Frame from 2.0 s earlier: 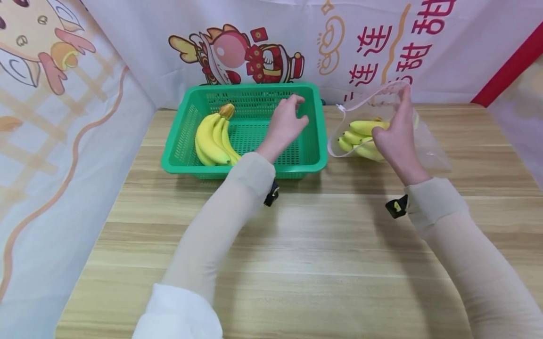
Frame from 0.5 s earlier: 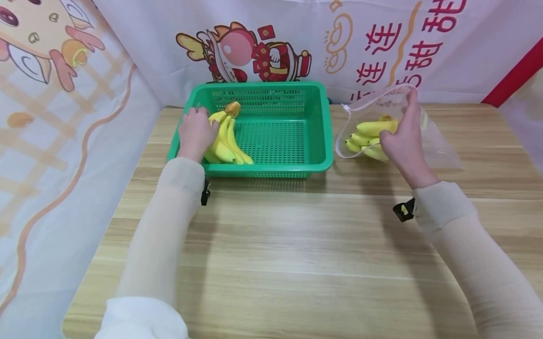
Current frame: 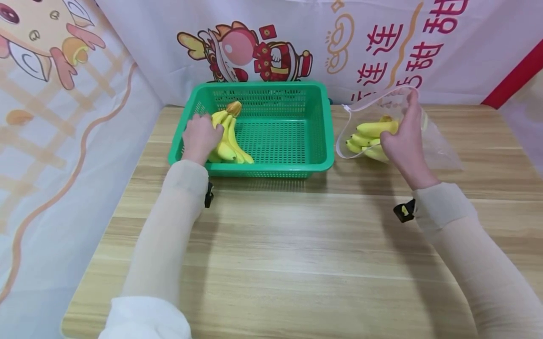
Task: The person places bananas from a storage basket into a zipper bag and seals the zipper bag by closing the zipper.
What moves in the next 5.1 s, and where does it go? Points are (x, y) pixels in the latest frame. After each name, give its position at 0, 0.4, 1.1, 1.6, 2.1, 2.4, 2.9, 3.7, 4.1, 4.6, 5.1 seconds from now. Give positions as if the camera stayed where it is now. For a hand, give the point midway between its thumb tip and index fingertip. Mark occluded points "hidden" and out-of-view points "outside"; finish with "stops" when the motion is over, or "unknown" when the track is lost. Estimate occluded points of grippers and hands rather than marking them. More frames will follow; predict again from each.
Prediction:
large yellow banana bunch: (226, 137) (228, 136) (231, 134) (234, 132) (237, 128) (237, 128) (239, 128) (240, 127) (244, 127) (245, 126) (245, 121)
left hand: (211, 121) (216, 120) (221, 119) (222, 119) (220, 123) (221, 122) (223, 125) (225, 127) stops

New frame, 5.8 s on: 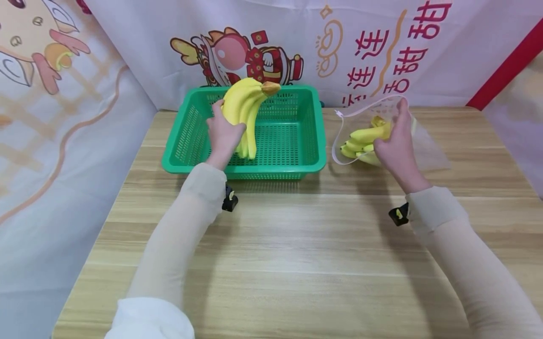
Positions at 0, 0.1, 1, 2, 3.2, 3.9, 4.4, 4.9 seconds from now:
large yellow banana bunch: (244, 108) (249, 104) (296, 105) (337, 102) (351, 106) (355, 110) (359, 116) (360, 114)
clear zipper bag: (386, 135) (386, 134) (386, 134) (386, 135) (388, 135) (404, 139) (417, 142) (418, 142)
left hand: (229, 113) (233, 110) (278, 111) (316, 114) (334, 119) (338, 121) (350, 127) (339, 116)

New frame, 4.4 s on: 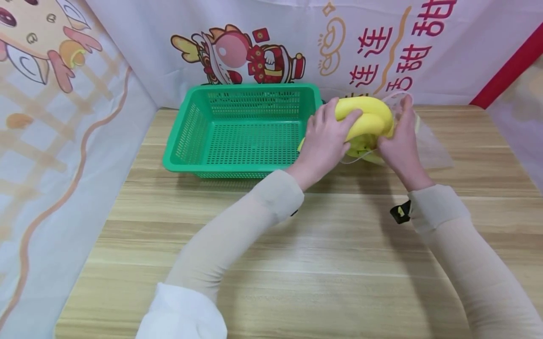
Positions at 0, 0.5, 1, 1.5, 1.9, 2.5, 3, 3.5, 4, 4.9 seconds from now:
left hand: (352, 127) (340, 115) (341, 114) (342, 118) (348, 121) (352, 123) (343, 119) (350, 120) (344, 121) (342, 121)
right hand: (391, 118) (390, 118) (389, 118) (388, 117) (393, 118) (384, 117) (377, 125) (376, 118) stops

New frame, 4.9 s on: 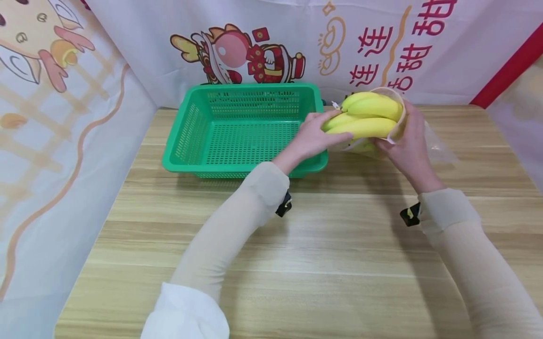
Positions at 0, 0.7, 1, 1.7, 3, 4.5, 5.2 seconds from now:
large yellow banana bunch: (366, 115) (367, 114) (368, 113) (370, 112) (373, 111) (381, 109) (402, 98)
clear zipper bag: (428, 139) (431, 139) (432, 137) (404, 128) (401, 125) (399, 125) (400, 116)
small yellow banana bunch: (364, 147) (364, 147) (364, 147) (364, 147) (364, 147) (364, 147) (391, 136)
left hand: (342, 121) (348, 120) (352, 119) (344, 115) (344, 118) (344, 109) (332, 110)
right hand: (378, 118) (379, 118) (380, 117) (383, 115) (377, 115) (382, 111) (409, 92)

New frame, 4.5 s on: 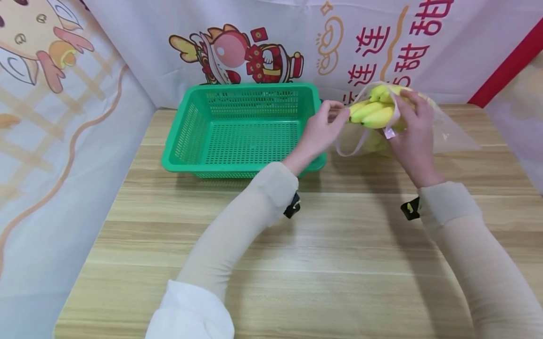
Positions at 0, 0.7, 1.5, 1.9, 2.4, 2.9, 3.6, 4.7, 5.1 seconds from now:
large yellow banana bunch: (378, 108) (400, 97) (399, 98) (397, 97) (395, 96) (401, 104) (398, 113) (392, 128) (390, 131)
clear zipper bag: (397, 124) (398, 115) (391, 110) (390, 110) (385, 108) (391, 108) (391, 117) (384, 120) (380, 123)
small yellow banana bunch: (378, 142) (385, 135) (358, 140) (354, 139) (354, 138) (356, 136) (359, 147) (355, 149) (356, 151)
left hand: (342, 108) (331, 110) (348, 92) (343, 93) (339, 88) (333, 77) (336, 76) (339, 80) (344, 83)
right hand: (380, 111) (407, 92) (414, 81) (419, 79) (428, 81) (451, 76) (444, 71) (449, 53) (410, 41)

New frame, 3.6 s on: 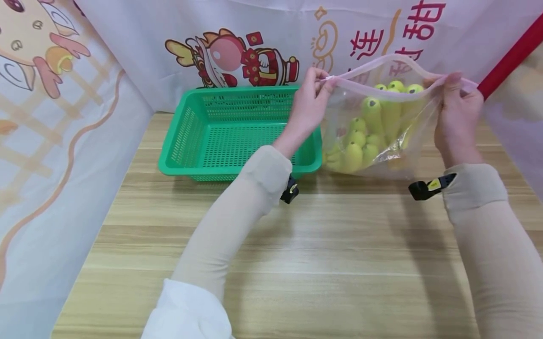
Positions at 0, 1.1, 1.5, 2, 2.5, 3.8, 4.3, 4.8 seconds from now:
large yellow banana bunch: (391, 115) (385, 130) (384, 132) (381, 137) stops
clear zipper bag: (384, 119) (378, 122) (374, 125) (372, 132) stops
left hand: (330, 79) (333, 83) (338, 86) (341, 86) (339, 88) (337, 94) stops
right hand: (436, 73) (439, 56) (401, 44) (342, 80) (343, 87) (337, 97) (340, 97) (351, 98)

